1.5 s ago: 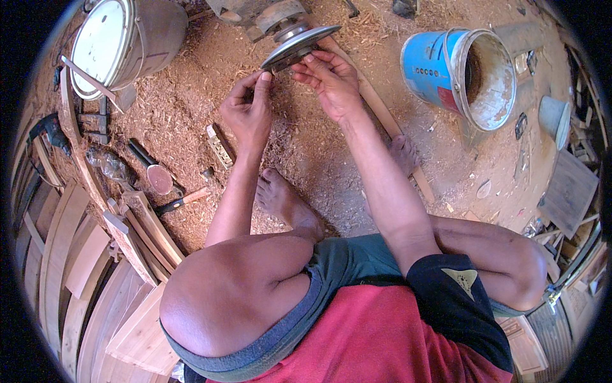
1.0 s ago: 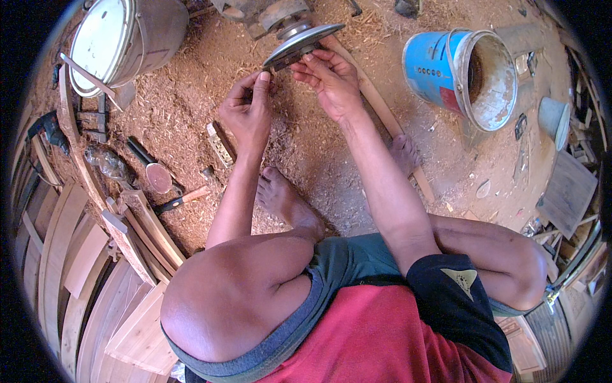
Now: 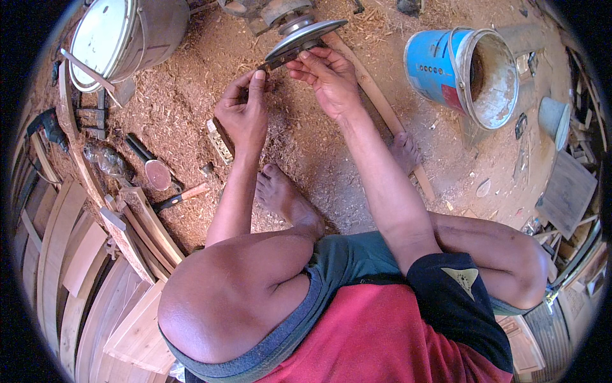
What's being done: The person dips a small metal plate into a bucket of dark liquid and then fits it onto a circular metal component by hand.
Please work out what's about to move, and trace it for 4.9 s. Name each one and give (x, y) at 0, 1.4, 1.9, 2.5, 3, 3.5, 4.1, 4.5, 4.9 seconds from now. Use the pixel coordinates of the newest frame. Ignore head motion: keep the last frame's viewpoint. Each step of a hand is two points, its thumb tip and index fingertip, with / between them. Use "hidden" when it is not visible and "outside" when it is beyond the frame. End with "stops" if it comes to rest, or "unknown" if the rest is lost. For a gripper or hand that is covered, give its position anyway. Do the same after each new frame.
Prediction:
small slotted metal plate (planer blade): (289, 56) (275, 62) (272, 64) (266, 66) (261, 69) (257, 72) (180, 147) hidden (470, 87)
left hand: (259, 74)/(259, 72) (250, 79)/(249, 76) (245, 81)/(246, 79) (241, 83)/(242, 80) (237, 86)/(238, 83) (233, 90)/(234, 86) (165, 168)/(163, 163) unknown
right hand: (307, 56)/(307, 51) (298, 57)/(299, 54) (296, 60)/(293, 54) (290, 62)/(288, 57) (286, 63)/(284, 58) (282, 66)/(281, 60) (186, 149)/(186, 138) unknown

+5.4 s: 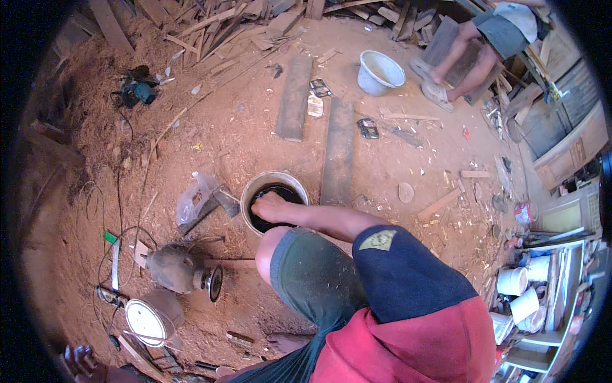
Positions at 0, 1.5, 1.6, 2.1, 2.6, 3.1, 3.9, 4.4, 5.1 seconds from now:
small slotted metal plate (planer blade): hidden (131, 289) (133, 288) (132, 294) (131, 292) (134, 296) (125, 320) (127, 333) (124, 336)
right hand: (261, 216)/(264, 215) (137, 312)/(133, 295) (142, 317)/(136, 298) (141, 329)/(142, 319) (131, 316)/(143, 317) (123, 311)/(131, 311) (128, 305)/(121, 292) (142, 327)/(137, 318) (140, 333)/(135, 323)

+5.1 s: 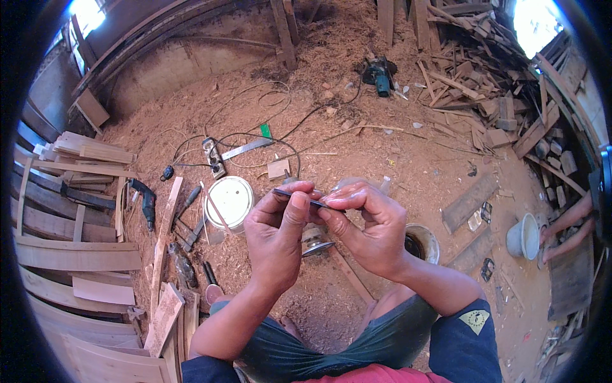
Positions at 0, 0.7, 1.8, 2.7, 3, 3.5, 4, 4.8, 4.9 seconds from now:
small slotted metal plate (planer blade): (302, 198) (335, 186) (343, 182) (327, 183) (330, 186) (329, 189) (322, 191) (329, 190) (327, 191)
left hand: (298, 194)/(307, 185) (319, 204)/(320, 199) (327, 213)/(323, 202) (322, 211)/(315, 201) (331, 215)/(325, 193) (332, 219)/(326, 197) (328, 222)/(318, 199) (333, 222)/(325, 199) (334, 223)/(326, 200)
right hand: (326, 215)/(332, 206) (358, 181)/(364, 146) (332, 194)/(312, 190) (352, 173)/(344, 156) (338, 177)/(326, 171) (334, 178)/(322, 183) (333, 183)/(313, 176) (335, 183)/(314, 178) (332, 181)/(317, 184)

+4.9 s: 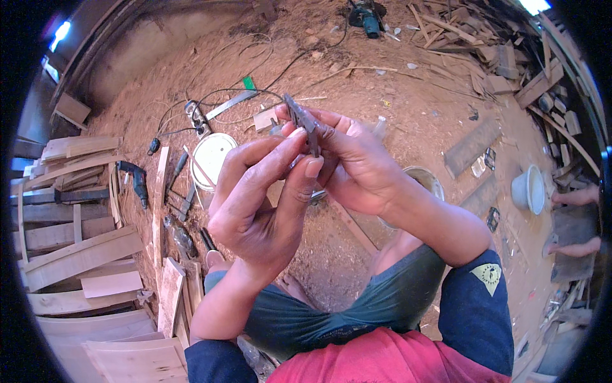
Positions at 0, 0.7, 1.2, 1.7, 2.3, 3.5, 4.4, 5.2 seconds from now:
small slotted metal plate (planer blade): (302, 124) (274, 108) (277, 121) (277, 121) (280, 120) hidden (309, 197) (310, 217)
left hand: (314, 162)/(298, 132) (238, 117)/(250, 108) (259, 118)/(271, 106) (259, 118)/(271, 109) (261, 117)/(274, 110) (243, 219)/(246, 203) (335, 263)/(339, 250) (303, 224)/(303, 222)
right hand: (310, 112)/(291, 117) (307, 136)/(303, 105) (292, 166)/(291, 132) (291, 168)/(291, 132) (295, 167)/(294, 133) (406, 205)/(403, 200) (323, 196)/(320, 190) (322, 215)/(322, 210)

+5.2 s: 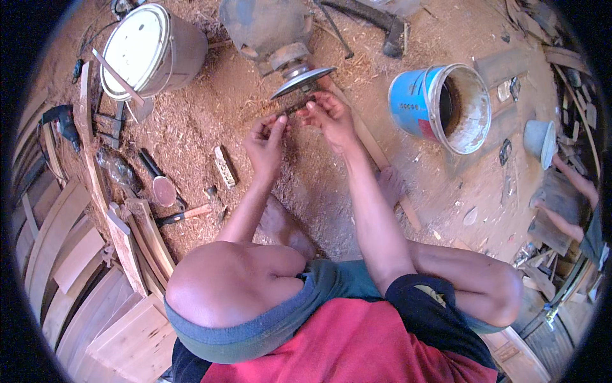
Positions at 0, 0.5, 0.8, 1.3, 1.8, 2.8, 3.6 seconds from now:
small slotted metal plate (planer blade): (292, 108) (296, 94) (296, 94) (295, 92) (294, 93) (294, 92) (285, 97)
left hand: (281, 119)/(280, 116) (278, 109)/(278, 106) (277, 107)/(278, 104) (277, 106)/(278, 103) (277, 105)/(277, 102) (275, 106)/(276, 104) (266, 109)/(267, 107)
right hand: (310, 106)/(310, 97) (313, 94)/(313, 87) (316, 91)/(314, 86) (316, 91)/(314, 86) (314, 92)/(313, 85) (312, 91)/(312, 85) (306, 93)/(305, 91)

